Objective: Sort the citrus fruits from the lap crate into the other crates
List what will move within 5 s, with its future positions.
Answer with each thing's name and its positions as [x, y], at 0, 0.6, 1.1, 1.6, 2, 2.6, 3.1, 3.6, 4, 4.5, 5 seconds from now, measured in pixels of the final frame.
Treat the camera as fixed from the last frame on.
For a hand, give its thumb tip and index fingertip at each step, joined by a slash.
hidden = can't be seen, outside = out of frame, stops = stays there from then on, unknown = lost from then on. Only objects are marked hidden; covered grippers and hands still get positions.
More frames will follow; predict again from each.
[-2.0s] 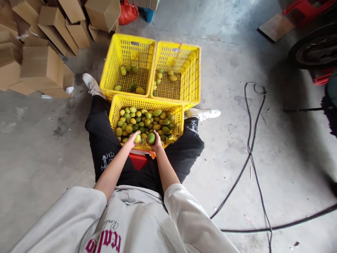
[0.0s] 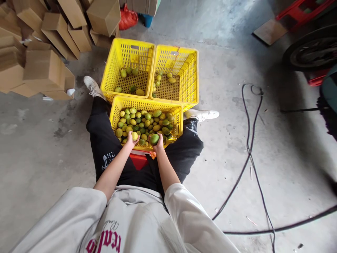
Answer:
left hand: [131, 131]/[135, 133] [135, 130]/[135, 133] [134, 131]/[135, 133] [136, 131]/[135, 134] [135, 130]/[137, 133] [141, 132]/[138, 134] [139, 131]/[140, 133] [141, 133]/[140, 134] [137, 132]/[140, 134] stops

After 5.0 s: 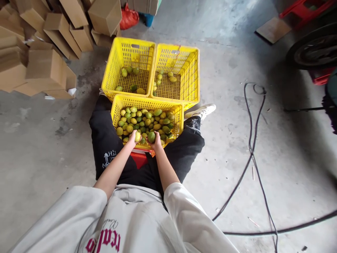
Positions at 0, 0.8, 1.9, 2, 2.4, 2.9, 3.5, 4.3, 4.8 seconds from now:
left hand: [136, 131]/[138, 132] [137, 130]/[138, 132] [136, 125]/[136, 132] [131, 126]/[135, 132] [134, 130]/[136, 132] [136, 130]/[137, 131] [138, 131]/[138, 132] [144, 133]/[142, 133] [137, 131]/[138, 133]

